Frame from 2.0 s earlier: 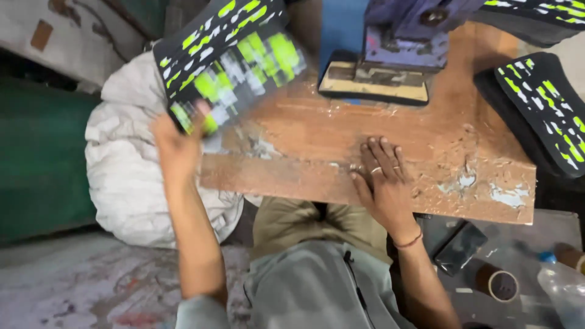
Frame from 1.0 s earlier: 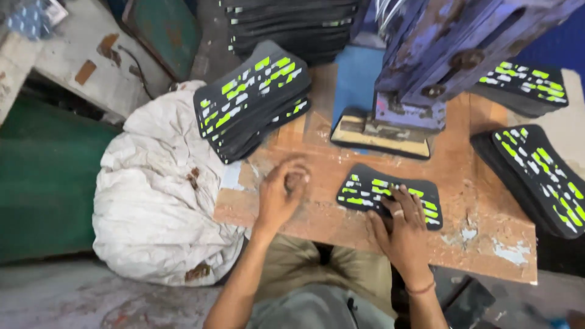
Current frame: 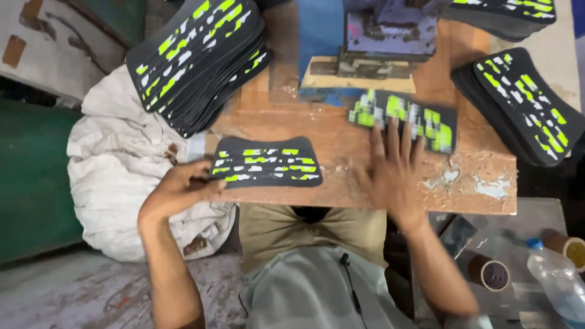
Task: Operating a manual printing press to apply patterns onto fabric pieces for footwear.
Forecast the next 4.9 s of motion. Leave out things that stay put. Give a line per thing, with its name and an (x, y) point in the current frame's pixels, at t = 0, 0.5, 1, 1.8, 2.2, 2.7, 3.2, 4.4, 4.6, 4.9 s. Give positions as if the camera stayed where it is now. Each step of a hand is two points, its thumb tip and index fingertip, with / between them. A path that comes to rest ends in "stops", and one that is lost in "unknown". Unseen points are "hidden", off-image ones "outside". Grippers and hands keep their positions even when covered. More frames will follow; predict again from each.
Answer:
black fabric piece with green and white print: (265, 163) (270, 160) (271, 166) (247, 130) (189, 42) stops
black fabric piece with green and white print: (402, 122) (355, 89) (356, 97) (351, 96) (351, 96) (351, 96) (351, 96) (269, 169) stops
black fabric piece with green and white print: (525, 102) (525, 102) (525, 102) (525, 102) (525, 102) (534, 104) (386, 158) (354, 92) stops
left hand: (225, 181)/(228, 165) (244, 160)/(243, 161) (243, 162)/(244, 160) (210, 145)/(209, 140) (145, 72)/(95, 32) (265, 140)/(264, 123) (264, 143)/(261, 129) (240, 165)/(240, 165) stops
right hand: (349, 162)/(376, 124) (296, 112)/(320, 81) (304, 125)/(319, 90) (341, 173)/(348, 141) (353, 181)/(363, 150) (420, 158)/(427, 145) (350, 174)/(361, 153) (312, 121)/(330, 84) (297, 126)/(311, 89) (324, 156)/(332, 119)

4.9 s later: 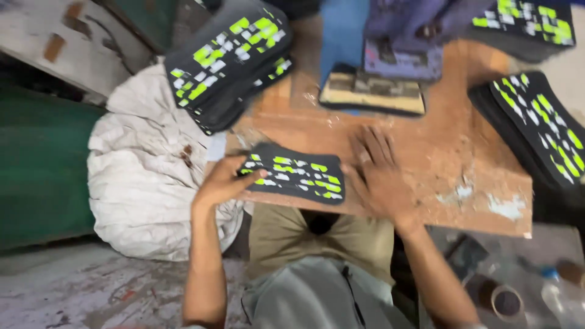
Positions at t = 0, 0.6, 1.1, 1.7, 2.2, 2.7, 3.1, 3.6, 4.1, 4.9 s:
black fabric piece with green and white print: (292, 175) (263, 138) (222, 54) (222, 54) (222, 54) (222, 54) (222, 54) (222, 54) hidden hidden
black fabric piece with green and white print: (371, 109) (371, 109) (371, 109) (371, 109) (330, 132) (285, 183) (288, 175) (264, 141) (215, 52) (215, 52)
black fabric piece with green and white print: (541, 126) (541, 126) (405, 167) (391, 158) (398, 166) (370, 118) stops
black fabric piece with green and white print: hidden hidden (539, 123) (539, 123) (539, 123) (539, 123) (539, 123) (539, 123) (422, 171) (388, 181)
left hand: (266, 173)/(266, 171) (224, 152)/(225, 151) (211, 116)/(190, 99) (312, 117)/(294, 88) (287, 141)/(291, 128) (259, 176)/(257, 175) (264, 170)/(263, 162) (233, 145)/(228, 133) (211, 108)/(192, 88) (317, 119)/(297, 94)
right hand: (344, 168)/(354, 134) (428, 178)/(452, 150) (382, 188)/(401, 157) (370, 175)/(383, 152) (351, 213)/(371, 174) (317, 148)/(333, 113) (349, 186)/(354, 154) (365, 193)/(376, 164) (418, 179)/(425, 159) (365, 186)/(375, 166)

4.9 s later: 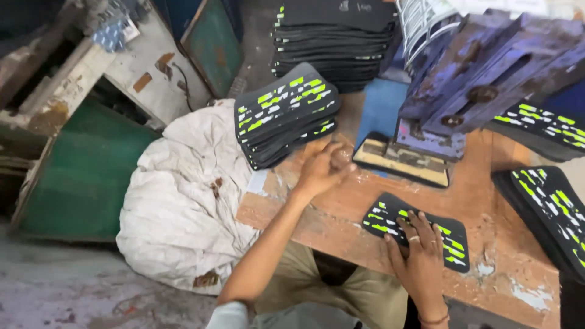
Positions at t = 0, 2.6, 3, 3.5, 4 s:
black fabric piece with green and white print: (416, 231) (423, 233) (417, 228) (402, 172) (397, 173)
left hand: (351, 168)/(337, 143) (313, 298)/(316, 285) (317, 190)/(319, 159) (345, 159)/(354, 146) (326, 187)/(326, 179)
right hand: (388, 238)/(401, 220) (390, 240)/(400, 221) (360, 257)/(380, 227) (353, 190)/(370, 163) (364, 228)/(373, 199)

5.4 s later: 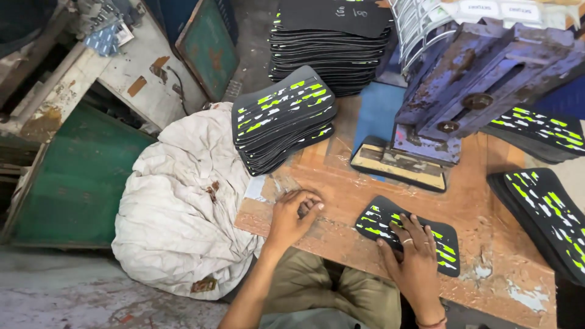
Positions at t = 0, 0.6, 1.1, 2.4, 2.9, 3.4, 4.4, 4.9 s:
black fabric piece with green and white print: (397, 180) (394, 175) (330, 196) (306, 176) (308, 116) stops
black fabric piece with green and white print: (408, 235) (409, 228) (431, 221) (403, 175) (403, 175) (403, 175) (320, 212) (317, 207)
black fabric piece with green and white print: (550, 219) (550, 219) (550, 219) (550, 219) (419, 235) (419, 227) (422, 181) (396, 175)
left hand: (320, 206)/(317, 200) (349, 169)/(337, 143) (284, 207)/(291, 192) (262, 183)/(259, 178) (275, 162)/(265, 148) (333, 184)/(324, 161) (284, 219)/(281, 218) (284, 217)/(282, 216)
right hand: (380, 243)/(393, 225) (378, 241)/(390, 223) (375, 251)/(401, 220) (436, 245)/(455, 225) (407, 249)/(420, 228) (388, 235)/(399, 220) (364, 199)/(383, 171) (356, 226)/(370, 197)

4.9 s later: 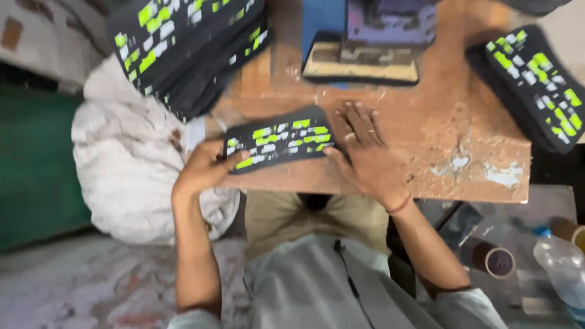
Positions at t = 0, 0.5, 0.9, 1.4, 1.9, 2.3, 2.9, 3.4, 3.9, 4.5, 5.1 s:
black fabric piece with green and white print: (279, 140) (199, 37) (205, 16) stops
black fabric piece with green and white print: (360, 80) (360, 80) (360, 80) (360, 80) (360, 80) (367, 75) (283, 141) (277, 135) (280, 133) (283, 130) (288, 124)
black fabric piece with green and white print: (537, 84) (537, 84) (549, 75) (387, 143) (381, 140) (381, 141) (357, 87) (350, 82) (362, 80) (366, 76) (368, 73)
left hand: (247, 158)/(245, 157) (167, 77)/(158, 68) (209, 66)/outside (235, 73)/(183, 10) (317, 84)/(298, 56) (323, 76)/(320, 55) (260, 151)/(253, 149) (258, 142)/(259, 142) (261, 140)/(263, 138) (261, 138)/(264, 137) (262, 133)/(266, 132)
right hand: (326, 151)/(337, 114) (344, 166)/(353, 136) (488, 111)/(552, 78) (365, 164)/(378, 138) (360, 159)/(371, 137) (349, 163)/(363, 135) (316, 119)/(330, 79) (303, 117)/(316, 80) (295, 105)/(309, 67) (299, 103)/(315, 68) (313, 105)/(324, 72)

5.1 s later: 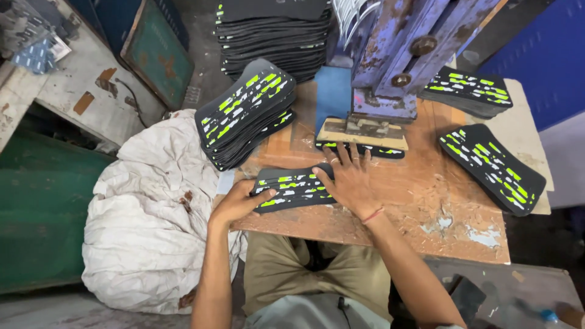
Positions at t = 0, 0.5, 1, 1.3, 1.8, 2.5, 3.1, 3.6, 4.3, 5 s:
black fabric piece with green and white print: (294, 187) (293, 193) (279, 177) (229, 98) (249, 107) (249, 107) (249, 107) (249, 107) (249, 107) hidden
black fabric piece with green and white print: (360, 149) (358, 152) (364, 151) (364, 151) (364, 151) (364, 151) (359, 150) (286, 209) (282, 205) (246, 85)
black fabric piece with green and white print: (492, 167) (492, 167) (492, 167) (492, 167) (488, 165) (377, 195) (375, 193) (362, 156) (358, 149) (358, 149)
black fabric piece with green and white print: hidden hidden hidden hidden hidden (490, 167) (490, 167) (490, 167) (490, 167) (425, 181)
left hand: (272, 193)/(274, 193) (269, 196)/(269, 198) (249, 183)/(244, 176) (209, 116)/(195, 95) (365, 297)/(381, 268) (304, 179)/(300, 156) (319, 150)/(318, 137) (253, 208)/(253, 209) (252, 205)/(254, 204) (207, 127)/(181, 106)
right hand: (316, 172)/(326, 148) (318, 174)/(325, 153) (343, 220)/(351, 191) (346, 230)/(353, 203) (467, 178)/(486, 161) (360, 211)/(375, 190) (338, 233)/(352, 200) (326, 181)/(340, 151) (342, 225)/(350, 196) (423, 203)/(422, 185)

